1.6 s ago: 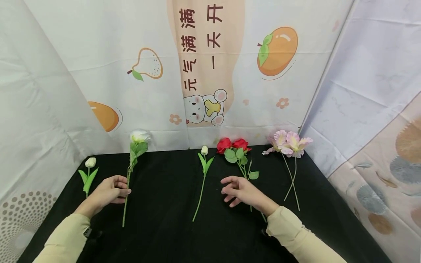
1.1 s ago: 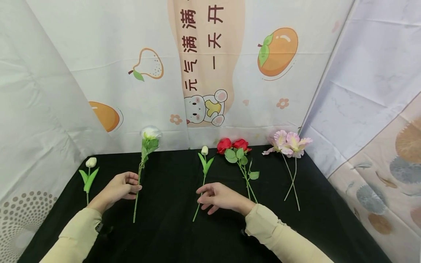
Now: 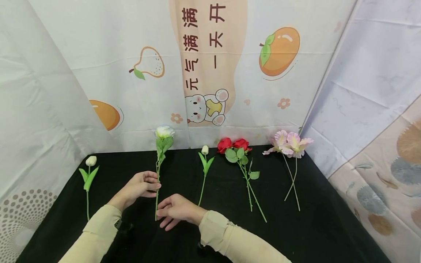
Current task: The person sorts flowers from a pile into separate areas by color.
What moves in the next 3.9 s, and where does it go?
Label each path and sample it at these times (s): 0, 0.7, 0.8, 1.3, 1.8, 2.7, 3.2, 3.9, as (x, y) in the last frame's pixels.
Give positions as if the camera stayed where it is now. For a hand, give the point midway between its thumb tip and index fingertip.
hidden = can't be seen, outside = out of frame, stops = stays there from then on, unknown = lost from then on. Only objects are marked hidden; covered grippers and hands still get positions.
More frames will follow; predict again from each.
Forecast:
white rose: (160, 161) (163, 166) (163, 166) (158, 172) (160, 174) stops
left hand: (161, 182) (164, 186) (163, 186) (159, 185) (160, 188) (156, 184) (152, 187) (122, 180)
right hand: (158, 215) (157, 218) (157, 219) (154, 223) (155, 225) (155, 223) (157, 220) (169, 214)

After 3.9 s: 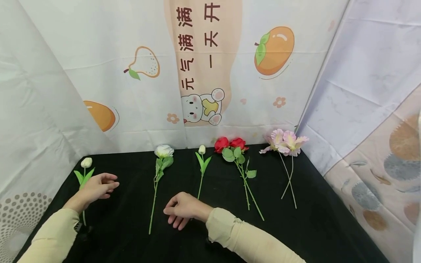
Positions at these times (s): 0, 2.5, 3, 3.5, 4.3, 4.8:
white tulip: (82, 190) hidden hidden (92, 185) (124, 170) (149, 165)

